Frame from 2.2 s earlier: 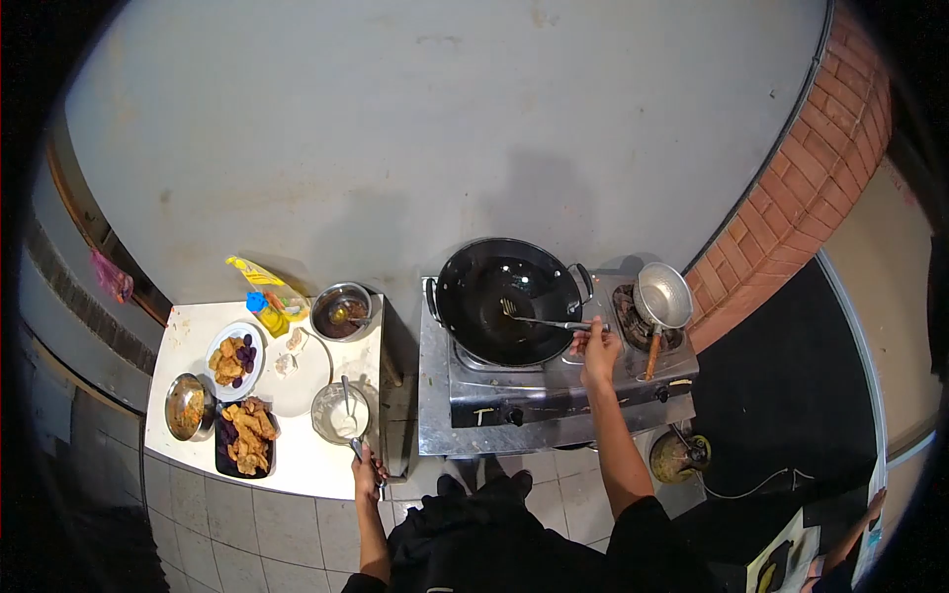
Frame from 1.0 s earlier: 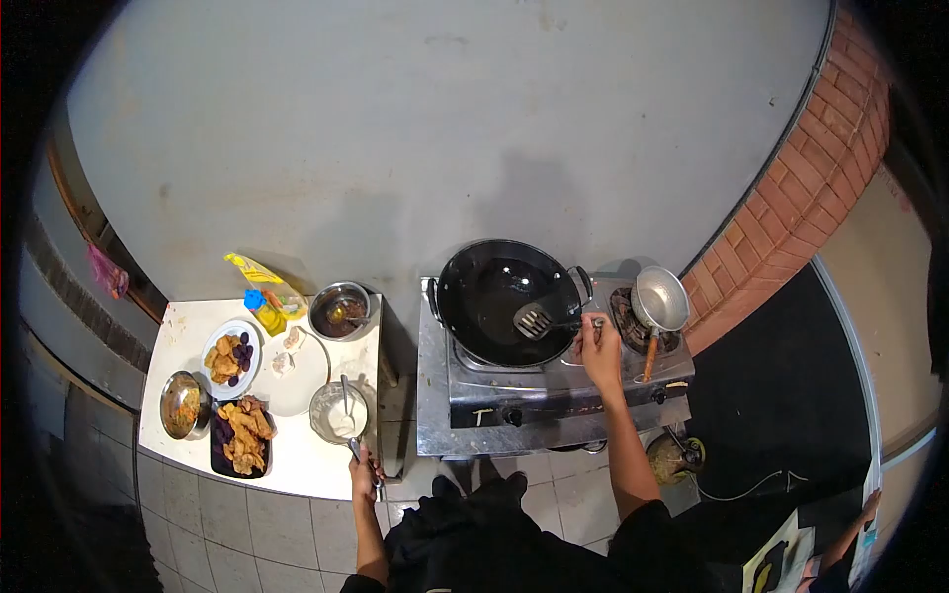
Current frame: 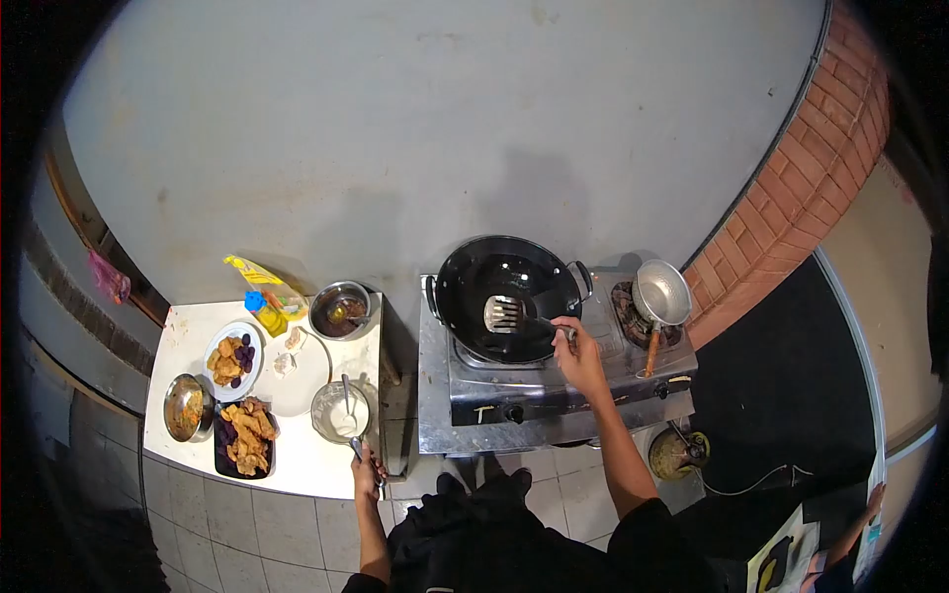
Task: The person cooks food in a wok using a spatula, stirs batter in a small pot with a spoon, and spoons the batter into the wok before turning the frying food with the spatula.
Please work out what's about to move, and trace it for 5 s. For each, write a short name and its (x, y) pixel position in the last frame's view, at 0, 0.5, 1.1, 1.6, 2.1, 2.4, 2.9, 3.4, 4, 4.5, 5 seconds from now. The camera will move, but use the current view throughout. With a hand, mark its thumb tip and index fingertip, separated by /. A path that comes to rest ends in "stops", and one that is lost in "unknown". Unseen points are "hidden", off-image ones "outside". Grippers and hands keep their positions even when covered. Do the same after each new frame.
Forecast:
right hand: (558, 334)/(555, 325) (540, 350)/(534, 334) (538, 363)/(526, 347) (543, 366)/(529, 352) (550, 357)/(540, 340) (554, 349)/(550, 332) (573, 328)/(572, 319) (581, 320)/(577, 328) (548, 335)/(560, 342) (538, 333)/(554, 335) (545, 326)/(556, 325)

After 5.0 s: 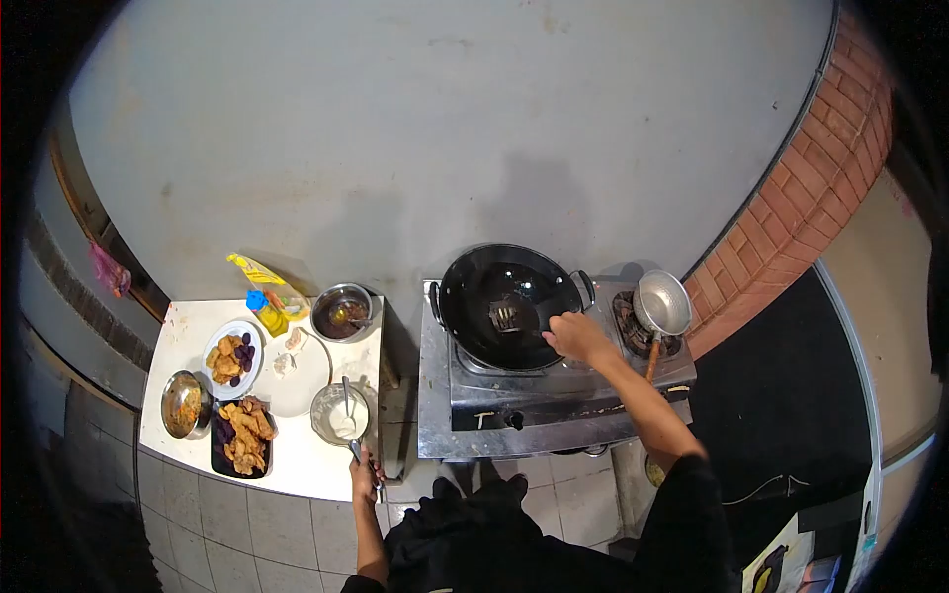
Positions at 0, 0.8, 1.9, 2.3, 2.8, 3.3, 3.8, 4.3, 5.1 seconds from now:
slotted metal spatula: (522, 328) (528, 325) (528, 324) (527, 324) (528, 325) (530, 331) (552, 334) (559, 340) (561, 339)
right hand: (548, 334)/(558, 333) (547, 334)/(555, 330) (553, 326)/(552, 326) (554, 330)/(555, 328) (550, 330)/(553, 329) (562, 330)/(559, 331) (607, 332)/(594, 334) (618, 351)/(606, 352) (614, 352)/(602, 354)

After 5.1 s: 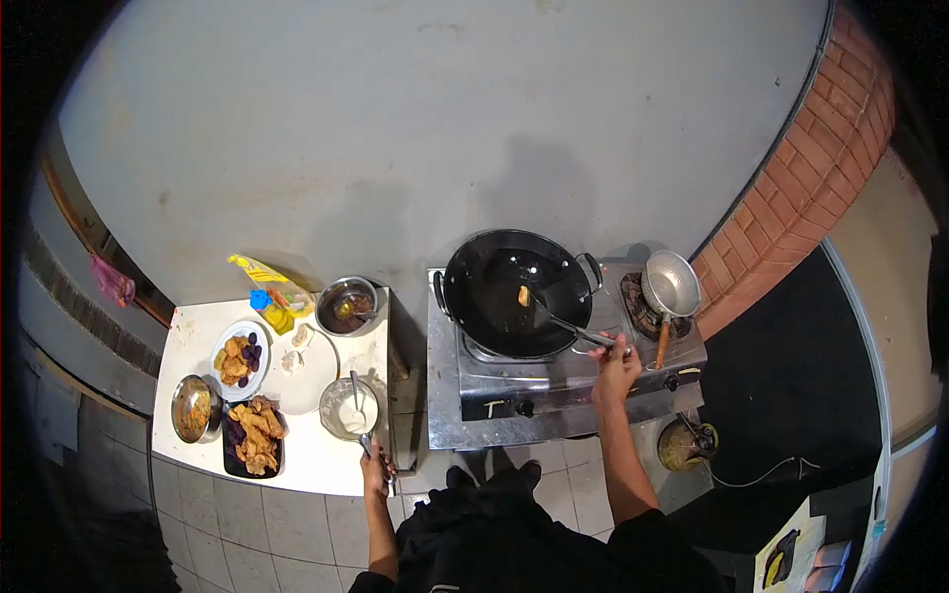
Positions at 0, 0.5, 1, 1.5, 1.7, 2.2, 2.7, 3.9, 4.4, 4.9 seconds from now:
slotted metal spatula: (569, 325) (552, 338) (551, 331) (552, 326) (552, 314) (556, 308) (556, 289) (551, 298) (566, 304) (550, 303)
small golden fritter: (523, 296) (497, 320) (498, 318) (517, 310) (514, 296) (509, 288) (509, 291) (515, 308) stops
left hand: (374, 439)/(380, 451) (375, 439)/(380, 451) (373, 438)/(380, 449) (374, 438)/(380, 449) (374, 439)/(380, 450) (376, 439)/(381, 451) (374, 439)/(381, 448) (375, 439)/(381, 450) (376, 440)/(379, 451) (373, 464)/(362, 466)
right hand: (623, 336)/(611, 338) (608, 335)/(594, 341) (602, 332)/(596, 342) (571, 345)/(580, 345) (570, 338)/(583, 341) (575, 332)/(587, 336) (582, 307)/(590, 315) (576, 318)/(584, 329) (600, 324)/(604, 328) (595, 301)/(586, 307)

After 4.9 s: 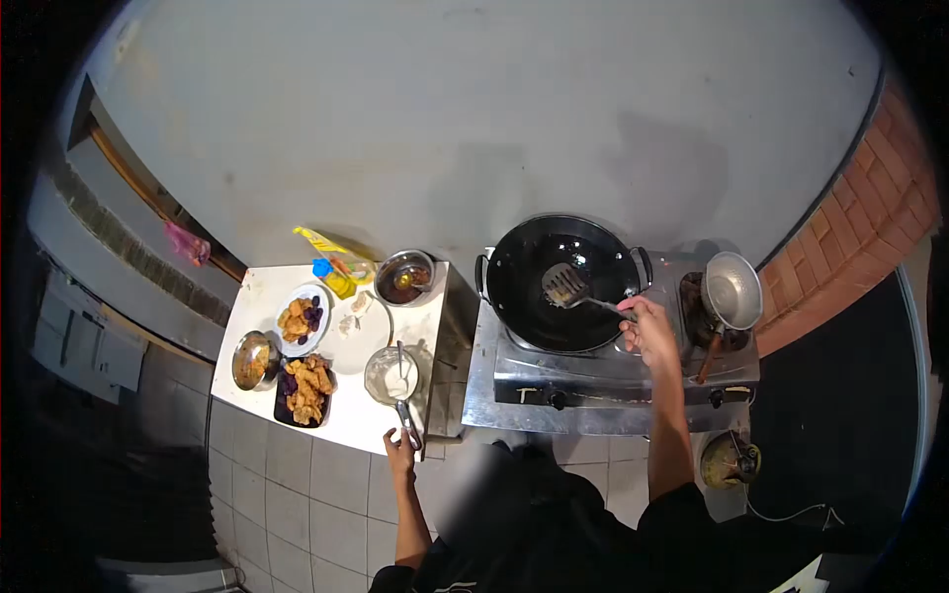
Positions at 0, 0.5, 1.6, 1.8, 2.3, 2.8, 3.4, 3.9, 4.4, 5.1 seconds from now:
slotted metal spatula: (586, 299) (605, 309) (595, 298) (588, 304) (586, 311) (584, 311) (583, 311) (585, 305) (594, 292) (599, 304)
left hand: (403, 429)/(395, 429) (414, 426)/(406, 427) (405, 409)/(414, 418) stops
right hand: (634, 303)/(623, 309) (619, 309)/(617, 313) (617, 298)/(613, 299) (609, 304)/(605, 306) (605, 313)/(604, 313) (598, 314)/(599, 312) (598, 313)/(599, 312) (604, 298)/(602, 302) (614, 287)/(610, 289) (619, 305)/(619, 303)

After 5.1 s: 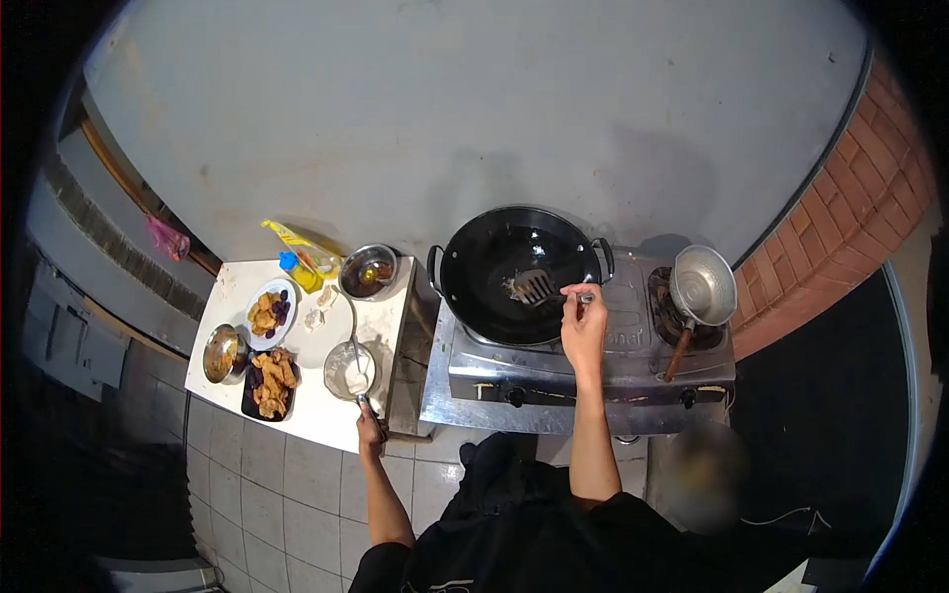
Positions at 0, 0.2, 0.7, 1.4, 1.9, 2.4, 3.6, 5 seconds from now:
slotted metal spatula: (550, 294) (548, 297) (547, 298) (546, 297) (545, 296) (551, 295) (556, 309) (575, 324)

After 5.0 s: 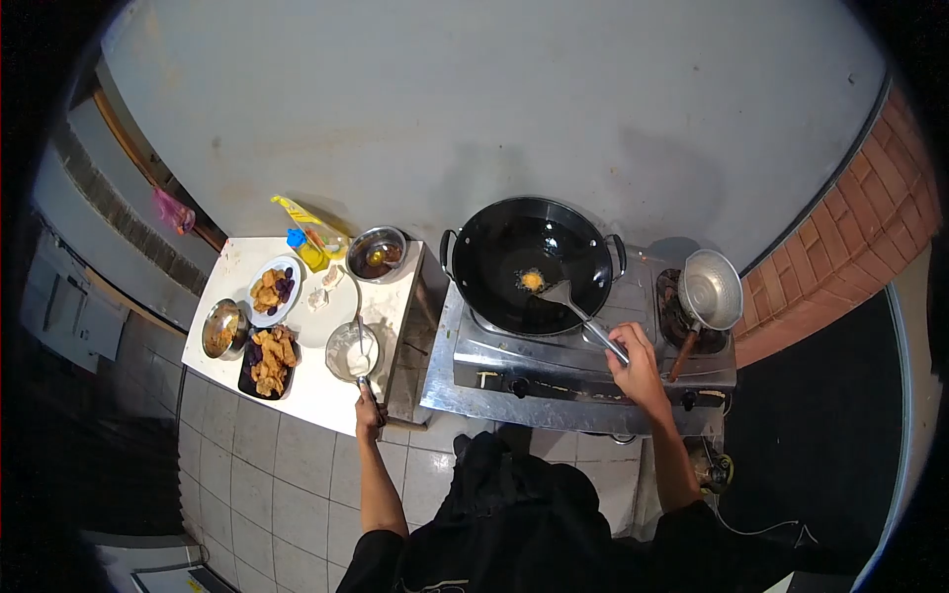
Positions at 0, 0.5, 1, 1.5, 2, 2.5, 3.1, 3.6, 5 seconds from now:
small pot of white batter: (351, 351) (355, 353) (355, 359) (411, 423) (425, 512) (398, 571) (359, 549) (344, 530) (337, 559)
metal spoon: (360, 337) (360, 337) (360, 337) (360, 337) (444, 532) (413, 585) (370, 563) (341, 547) (328, 576)
left hand: (362, 383)/(374, 397) (360, 384)/(379, 402) (349, 394)/(357, 417) (368, 442)/(361, 459) (373, 503)/(359, 507) (354, 546)/(340, 539) (324, 512)/(313, 503) (314, 491)/(304, 483) (304, 511)/(294, 503)
right hand: (612, 356)/(615, 336) (629, 337)/(635, 321) (524, 407)/(527, 399) (439, 456)/(459, 448) (445, 551)/(451, 562) outside (359, 584)/(356, 590) (328, 561)/(326, 567) outside/(310, 588)

